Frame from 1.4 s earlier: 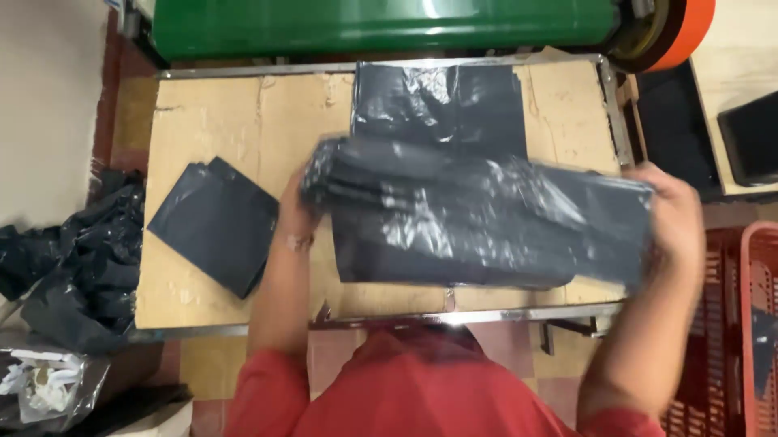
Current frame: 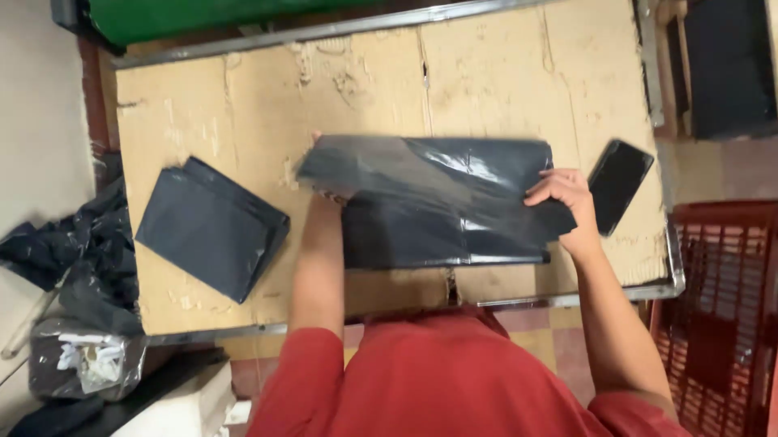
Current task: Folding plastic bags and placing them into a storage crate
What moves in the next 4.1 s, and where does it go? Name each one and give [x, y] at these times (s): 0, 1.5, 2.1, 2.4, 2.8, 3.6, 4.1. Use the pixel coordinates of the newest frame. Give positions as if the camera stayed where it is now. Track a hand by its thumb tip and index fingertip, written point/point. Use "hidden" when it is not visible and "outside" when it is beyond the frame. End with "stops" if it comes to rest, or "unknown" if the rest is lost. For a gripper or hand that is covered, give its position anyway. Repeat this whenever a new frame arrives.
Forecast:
black plastic bag bundle: [440, 200] [479, 216] [508, 238] [437, 221] [414, 252] [223, 218] [210, 219]
folded black plastic bag bundle: [212, 228] [212, 228] [212, 228] [212, 228] [231, 219] hidden hidden
left hand: [327, 139]/[374, 146] [428, 194]/[418, 203] [471, 228]/[461, 220] [363, 226]/[351, 213] [168, 197]/[164, 196] [175, 202]/[163, 195] [195, 200]/[156, 179]
right hand: [528, 202]/[526, 200] [508, 265]/[499, 270] [537, 247]/[541, 235] [486, 216]/[482, 198] [440, 252]/[448, 242] [256, 240]/[267, 222] [217, 304]/[202, 279]

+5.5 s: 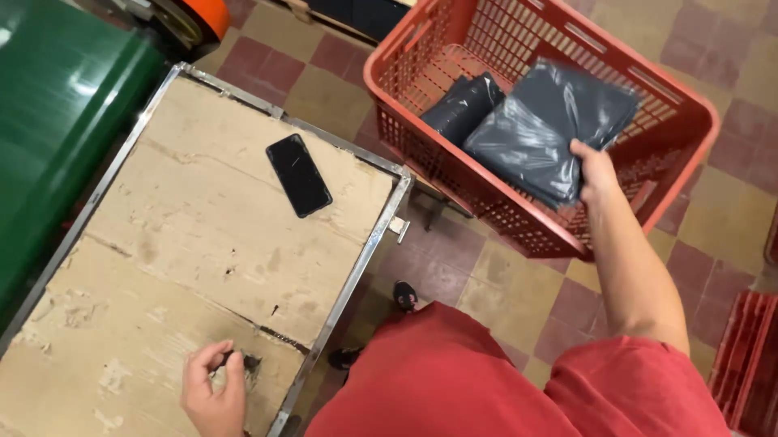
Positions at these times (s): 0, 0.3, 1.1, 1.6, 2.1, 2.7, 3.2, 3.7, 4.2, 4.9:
black plastic bag bundle: [553, 131] [549, 169] hidden hidden hidden hidden hidden hidden hidden hidden
black plastic bag bundle: hidden hidden outside outside outside [45, 299] stops
left hand: [232, 351]/[226, 344] [224, 352]/[223, 345] outside/[5, 384] outside outside outside outside outside outside/[110, 436] outside
right hand: [567, 144]/[569, 140] [556, 185]/[557, 188] [70, 238]/[74, 243] [53, 207]/[66, 205] unknown

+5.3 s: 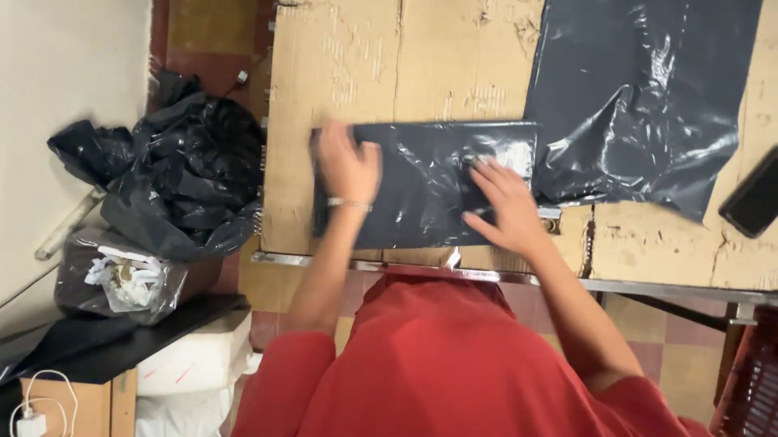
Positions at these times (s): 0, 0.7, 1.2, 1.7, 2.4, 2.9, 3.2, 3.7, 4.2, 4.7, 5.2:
black plastic bag bundle: [425, 185] [427, 183] [422, 199] [375, 190] stops
black plastic bag bundle: [638, 103] [638, 103] [638, 103] [647, 119] [665, 94] [644, 113] [689, 135] outside [608, 102] stops
left hand: [373, 149]/[349, 127] [366, 249]/[365, 242] [365, 171]/[362, 184] [343, 168]/[322, 156] [570, 214]/[579, 164] [520, 206]/[539, 180] [530, 215]/[546, 207] [634, 379]/[639, 378] [511, 118]/[502, 127] [547, 146]/[536, 117] [623, 138]/[616, 112]
right hand: [462, 220]/[469, 175] [400, 260]/[398, 218] [458, 236]/[447, 234] [684, 184]/[686, 184] [724, 162]/[727, 169] [707, 189]/[719, 175] [771, 216]/outside outside [708, 38]/[722, 31] [682, 33]/[729, 15] outside/[698, 0]

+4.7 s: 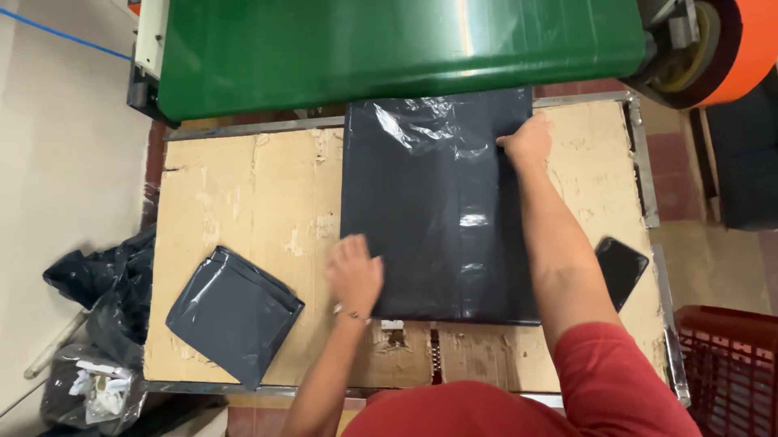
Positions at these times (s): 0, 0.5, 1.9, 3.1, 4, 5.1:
black plastic bag bundle: [438, 206] [443, 205] [421, 283] [474, 311] [234, 319] [448, 402]
left hand: [380, 262]/[364, 239] [453, 246]/[447, 221] [389, 311]/[387, 308] [458, 266]/[447, 260] [219, 278]/[207, 270] [386, 370]/[380, 319]
right hand: [497, 143]/[533, 124] [493, 117]/[506, 114] [405, 347]/[401, 311] [517, 337]/[513, 332] [280, 329]/[286, 313] [479, 418]/[494, 397]

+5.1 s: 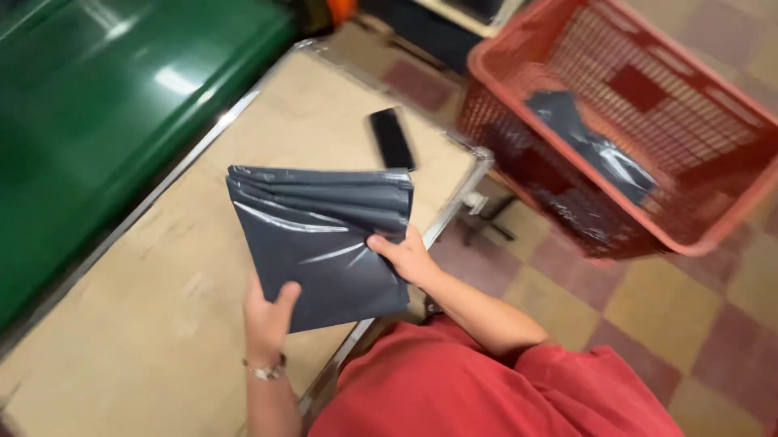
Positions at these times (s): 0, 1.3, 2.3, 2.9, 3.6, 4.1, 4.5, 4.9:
black plastic bag bundle: [326, 243] [604, 200] hidden hidden hidden hidden hidden hidden
black plastic bag bundle: hidden hidden hidden outside outside outside [99, 91] [25, 199]
left hand: [290, 284]/[257, 262] [378, 244]/[377, 246] [298, 329]/[302, 321] [234, 414]/[237, 407] [167, 319]/[172, 314] [82, 283]/[99, 282] [60, 293]/[87, 282] [102, 366]/[121, 375]
right hand: [366, 241]/[365, 224] [618, 212]/[617, 221] [427, 140]/[430, 120] [296, 258]/[296, 232] [271, 208]/[277, 202] [222, 147]/[220, 152] [212, 122]/[214, 133] [262, 205]/[259, 210]

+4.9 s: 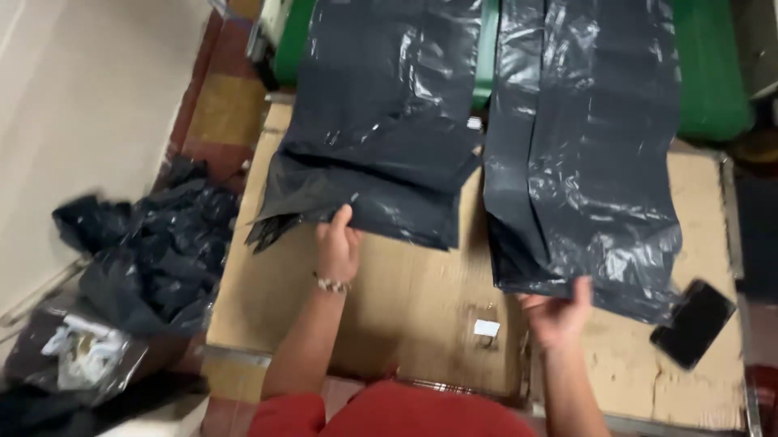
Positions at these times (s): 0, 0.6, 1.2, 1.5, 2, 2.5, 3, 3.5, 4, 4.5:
black plastic bag bundle: [377, 121] [344, 260] [345, 274] [338, 281] [346, 266] [346, 238] [359, 199] [369, 202] [368, 223] [363, 214]
black plastic bag bundle: [581, 152] [521, 298] [521, 298] [521, 298] [521, 298] [521, 298] [521, 298] [521, 298] [521, 298] [576, 263]
left hand: [347, 209]/[346, 226] [372, 245]/[389, 233] [322, 292]/[320, 298] [307, 323]/[307, 322] [304, 302]/[292, 282] [258, 288]/[248, 285] [279, 280]/[268, 279] [275, 278]/[267, 277] [283, 260]/[271, 254] [278, 248]/[274, 248]
right hand: [582, 269]/[565, 262] [433, 315]/[443, 299] [434, 314]/[446, 297] [435, 313]/[446, 295] [447, 307]/[458, 293] [439, 303]/[453, 291] [435, 305]/[450, 292] [431, 311]/[448, 296] [430, 320]/[463, 297] [476, 304]/[509, 301]

